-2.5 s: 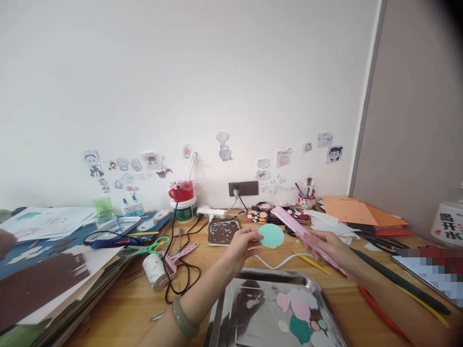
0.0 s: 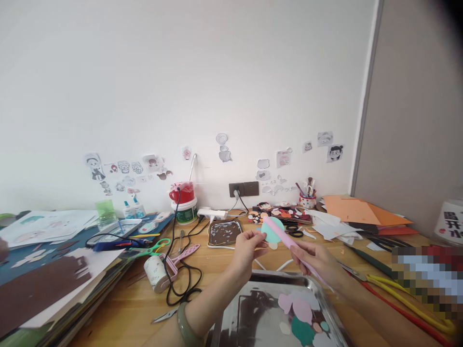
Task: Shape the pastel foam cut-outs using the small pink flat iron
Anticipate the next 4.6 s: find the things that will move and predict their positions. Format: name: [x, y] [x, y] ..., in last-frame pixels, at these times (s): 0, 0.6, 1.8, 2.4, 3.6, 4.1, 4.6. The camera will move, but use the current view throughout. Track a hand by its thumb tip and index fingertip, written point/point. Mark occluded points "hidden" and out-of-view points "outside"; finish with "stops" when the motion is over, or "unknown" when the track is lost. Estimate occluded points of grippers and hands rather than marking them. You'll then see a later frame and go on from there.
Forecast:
mint green foam cut-out: [272, 230] [268, 230] [273, 235] [278, 242] [267, 237] [269, 231] [266, 226]
left hand: [266, 233]/[265, 237] [265, 235]/[262, 237] [272, 242]/[269, 241] [282, 247]/[273, 252] [273, 245]/[269, 245] [268, 239]/[265, 240] [266, 236]/[263, 236]

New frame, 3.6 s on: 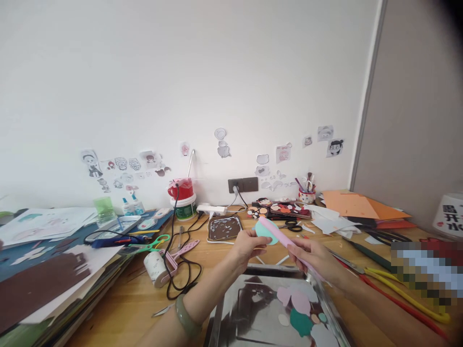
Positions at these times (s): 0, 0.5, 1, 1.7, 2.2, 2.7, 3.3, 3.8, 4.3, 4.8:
mint green foam cut-out: [266, 231] [268, 226] [265, 221] [277, 235] [270, 231] [268, 227] [275, 232] [270, 227] [262, 220] [275, 234]
left hand: [272, 240]/[268, 239] [267, 233]/[264, 234] [265, 231]/[262, 231] [278, 244]/[272, 245] [266, 235]/[263, 234] [269, 233]/[266, 232] [280, 242]/[275, 242] [266, 232]/[263, 233] [266, 230]/[264, 231] [280, 247]/[275, 244]
right hand: [287, 243]/[285, 252] [289, 243]/[287, 252] [290, 240]/[288, 249] [288, 244]/[289, 254] [292, 240]/[286, 243] [293, 239]/[296, 252] [289, 243]/[291, 255] [292, 241]/[288, 247] [292, 239]/[296, 253] [290, 244]/[289, 253]

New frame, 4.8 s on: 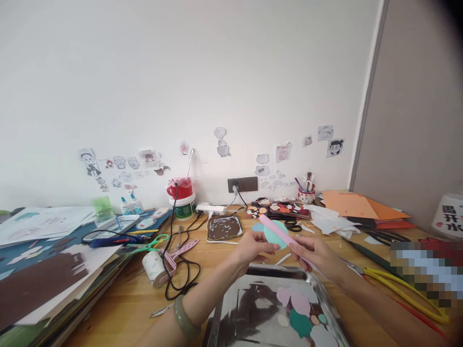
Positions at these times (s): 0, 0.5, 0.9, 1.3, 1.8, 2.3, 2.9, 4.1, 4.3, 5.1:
mint green foam cut-out: [275, 234] [275, 230] [268, 224] [267, 226] [269, 227] [265, 220] [276, 233] [276, 232] [276, 232] [269, 228]
left hand: [280, 248]/[275, 245] [271, 237]/[266, 238] [260, 225]/[259, 227] [272, 236]/[269, 238] [265, 230]/[261, 233] [266, 228]/[264, 231] [276, 243]/[272, 246] [273, 238]/[267, 241] [272, 238]/[266, 241] [275, 237]/[270, 241]

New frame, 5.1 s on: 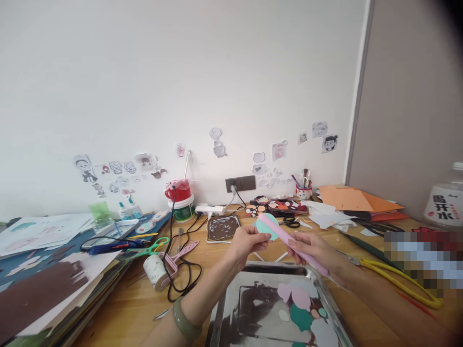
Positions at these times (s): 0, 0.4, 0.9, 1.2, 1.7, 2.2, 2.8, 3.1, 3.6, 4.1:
left hand: [272, 235]/[268, 239] [271, 239]/[267, 240] [269, 234]/[267, 235] [270, 236]/[266, 239] [264, 230]/[261, 232] [265, 231]/[262, 233] [270, 234]/[266, 237] [270, 236]/[266, 238] [273, 238]/[268, 241] [261, 227]/[260, 225]
right hand: [288, 240]/[290, 251] [292, 236]/[290, 245] [293, 234]/[291, 244] [287, 243]/[286, 252] [293, 233]/[294, 245] [294, 232]/[295, 245] [289, 238]/[285, 245] [291, 232]/[292, 247] [289, 239]/[287, 248] [293, 233]/[294, 244]

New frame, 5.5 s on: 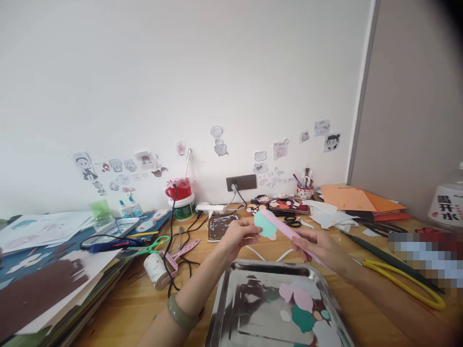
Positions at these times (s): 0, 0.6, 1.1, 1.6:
left hand: [262, 229]/[259, 229] [263, 228]/[260, 230] [268, 230]/[267, 231] [271, 237]/[266, 237]
right hand: [294, 238]/[287, 240] [294, 234]/[294, 245] [289, 240]/[290, 251] [293, 235]/[289, 242]

